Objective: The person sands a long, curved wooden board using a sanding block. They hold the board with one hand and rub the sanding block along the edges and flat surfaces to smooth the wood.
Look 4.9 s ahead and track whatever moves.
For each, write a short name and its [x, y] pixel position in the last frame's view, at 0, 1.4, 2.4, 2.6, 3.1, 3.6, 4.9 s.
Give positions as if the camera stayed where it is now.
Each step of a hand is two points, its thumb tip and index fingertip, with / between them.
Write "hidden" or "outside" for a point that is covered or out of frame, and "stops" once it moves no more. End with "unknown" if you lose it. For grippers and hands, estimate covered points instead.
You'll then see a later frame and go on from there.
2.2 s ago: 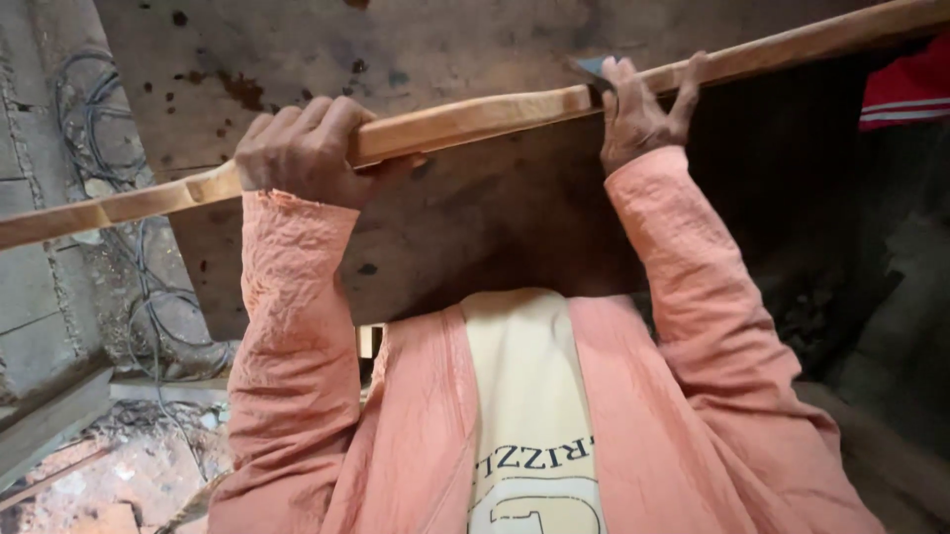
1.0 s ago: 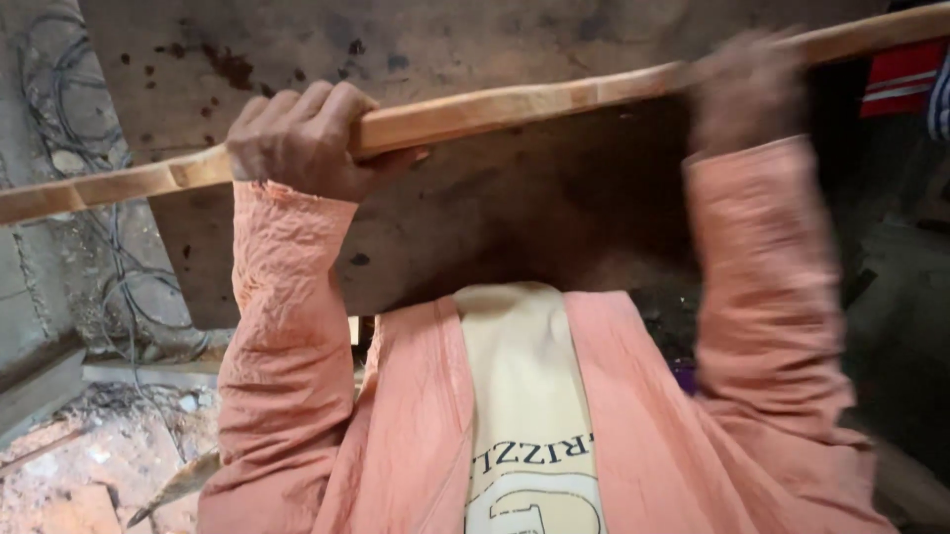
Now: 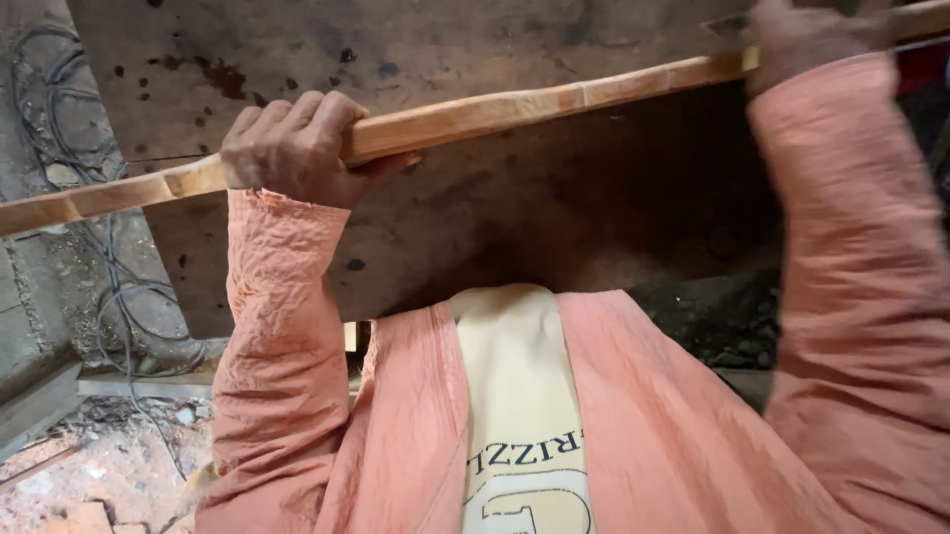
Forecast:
long curved wooden board: [445, 120] [455, 128] [461, 127] [461, 127] [458, 128] [454, 129] [467, 126]
dark gray sanding block: [735, 30] [704, 81] [772, 38] [688, 69] [753, 35] [693, 60] [645, 160]
right hand: [763, 76]/[752, 61] [781, 60]/[773, 60] [764, 78]/[753, 68] [670, 99]/[677, 81] [773, 43]/[763, 65] [736, 65]/[714, 87] [665, 168]/[659, 161]

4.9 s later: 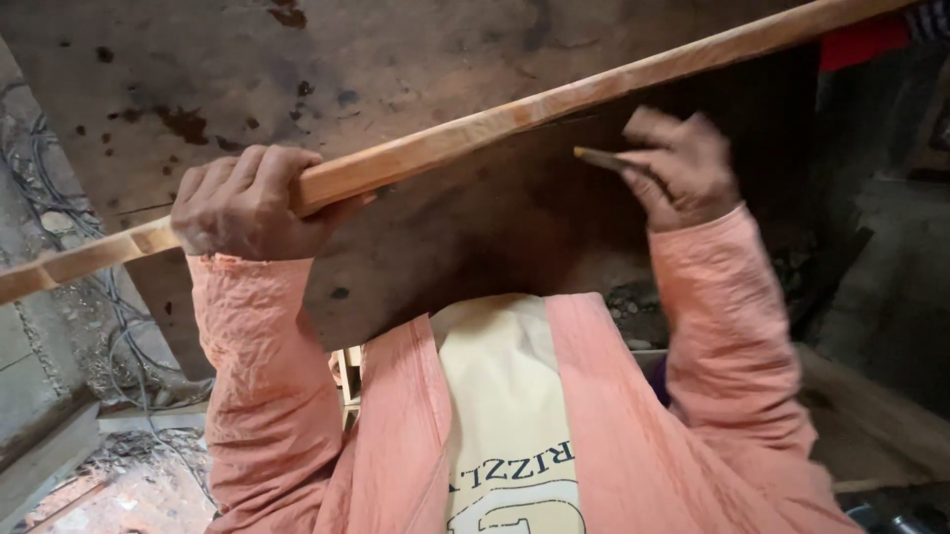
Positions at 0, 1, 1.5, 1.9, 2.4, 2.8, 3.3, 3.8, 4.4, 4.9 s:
long curved wooden board: [416, 151] [409, 150] [425, 167] [421, 175] [411, 182] [411, 183] [409, 178] [405, 174] stops
dark gray sanding block: [609, 160] [575, 191] [636, 79] [674, 80] [625, 87] [627, 86] [622, 86] [617, 83] [746, 42] [707, 49]
left hand: [377, 184]/[310, 173] [370, 186]/[309, 169] [348, 222]/[340, 188] [350, 247]/[347, 211] [352, 251]/[348, 216] [344, 248]/[348, 218] [348, 244]/[349, 215] [361, 230]/[341, 203] [354, 234]/[339, 198] [370, 217]/[337, 193]
right hand: [628, 167]/[624, 159] [592, 187]/[593, 175] [659, 104]/[648, 104] [706, 92]/[691, 106] [650, 114]/[635, 109] [659, 102]/[651, 108] [637, 115]/[626, 102] [636, 107]/[625, 98] [754, 83]/[722, 82] [713, 80]/[699, 92]

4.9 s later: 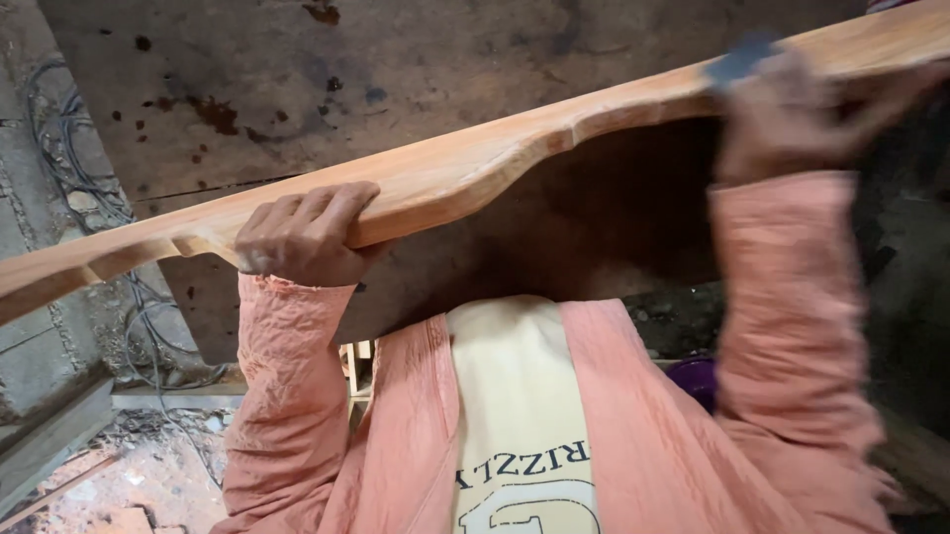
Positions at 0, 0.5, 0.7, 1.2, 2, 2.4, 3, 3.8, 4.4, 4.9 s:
dark gray sanding block: [742, 61] [639, 82] [698, 82] [662, 81] [725, 34] [653, 81] [655, 53] [648, 47] [643, 68] [669, 55]
left hand: [397, 214]/[366, 189] [383, 223]/[369, 195] [369, 235]/[369, 207] [371, 222]/[367, 200] [380, 230]/[364, 203] [391, 214]/[361, 187] [402, 205]/[360, 174] [388, 197]/[361, 178] [397, 200]/[364, 179] [402, 192]/[358, 166]
right hand: [746, 92]/[731, 104] [665, 112]/[657, 119] [705, 99]/[699, 115] [669, 110]/[661, 96] [749, 81]/[731, 66] [650, 120]/[644, 96] [651, 96]/[645, 77] [637, 83]/[635, 63] [641, 103]/[652, 70] [818, 31]/[845, 41]

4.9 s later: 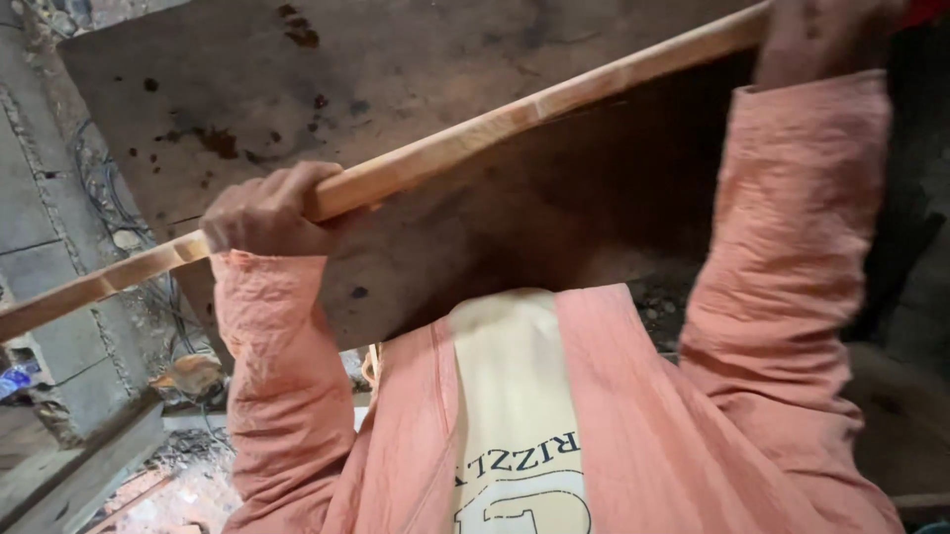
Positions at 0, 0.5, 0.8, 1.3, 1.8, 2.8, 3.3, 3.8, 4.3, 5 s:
long curved wooden board: [413, 159] [410, 144] [411, 142] [410, 142] [412, 143] [404, 147] [402, 156] [397, 153] [407, 189] [398, 196]
dark gray sanding block: [631, 34] [656, 10] [630, 17] [637, 25] hidden hidden hidden [664, 30] hidden hidden
left hand: [380, 195]/[336, 173] [374, 176]/[327, 163] [376, 179]/[325, 161] [374, 179]/[323, 168] [375, 178]/[321, 171] [382, 183]/[315, 166] [369, 185]/[312, 172] [367, 181]/[308, 168] [389, 227]/[343, 196] [379, 228]/[342, 211]
right hand: outside [746, 40]/[739, 38] [622, 60]/[623, 47] [628, 62]/[625, 49] outside/[784, 25] outside/[796, 9] unknown

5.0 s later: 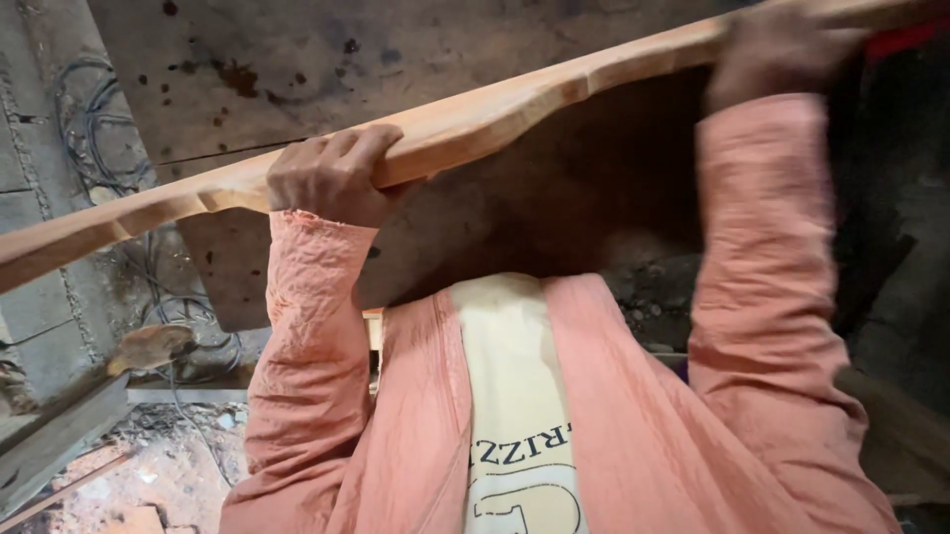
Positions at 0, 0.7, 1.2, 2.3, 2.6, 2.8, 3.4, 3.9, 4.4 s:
long curved wooden board: [453, 128] [451, 134] [453, 153] [461, 160] stops
dark gray sanding block: hidden [830, 26] [830, 74] [711, 61] [778, 76] [705, 70] [704, 61] [705, 73] [635, 71]
left hand: [428, 161]/[394, 137] [401, 177]/[404, 157] [413, 229]/[431, 188] [414, 242]/[436, 190] [426, 235]/[439, 188] [439, 237]/[442, 190] [436, 241]/[438, 191] [440, 233]/[439, 191] [418, 241]/[437, 193]
right hand: [771, 35]/[770, 34] [819, 49]/[833, 25] [812, 88]/[831, 78] [710, 96]/[719, 67] [767, 106]/[774, 76] [734, 93]/[746, 71] [710, 94]/[718, 79] [709, 109]/[716, 84] [634, 102]/[631, 77]

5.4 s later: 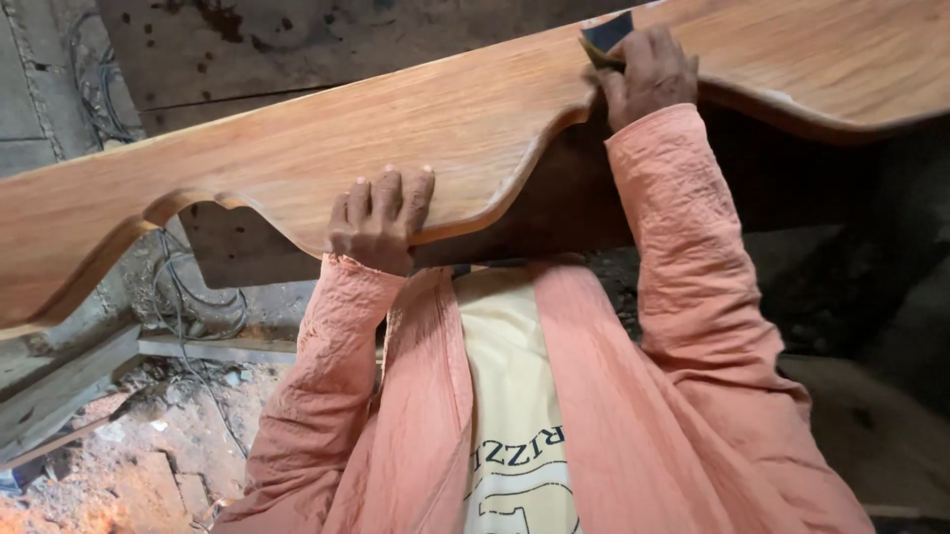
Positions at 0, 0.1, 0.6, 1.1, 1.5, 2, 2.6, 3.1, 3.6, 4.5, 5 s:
long curved wooden board: [442, 136] [438, 137] [448, 112] [435, 85] [437, 75] [436, 74] [432, 82] [427, 85] [426, 94] [432, 100] [432, 104]
dark gray sanding block: [607, 39] [652, 33] [842, 69] [738, 6] outside outside outside [879, 15] [764, 41] [793, 43] [634, 44]
left hand: [405, 208]/[423, 171] [407, 208]/[424, 173] [363, 188]/[401, 130] [356, 155]/[388, 99] [361, 133]/[385, 90] [341, 140]/[390, 94] [361, 153]/[392, 103] [374, 166]/[395, 118] [379, 174]/[403, 133] [383, 181]/[410, 143] [383, 192]/[410, 143]
right hand: [605, 72]/[622, 56] [654, 67]/[668, 53] [837, 88]/[852, 70] [726, 44]/[728, 10] [722, 24]/outside [759, 12]/outside [793, 16]/outside [812, 38]/[832, 30] [770, 45]/[768, 21] [762, 56]/[763, 38] [631, 64]/[630, 37]

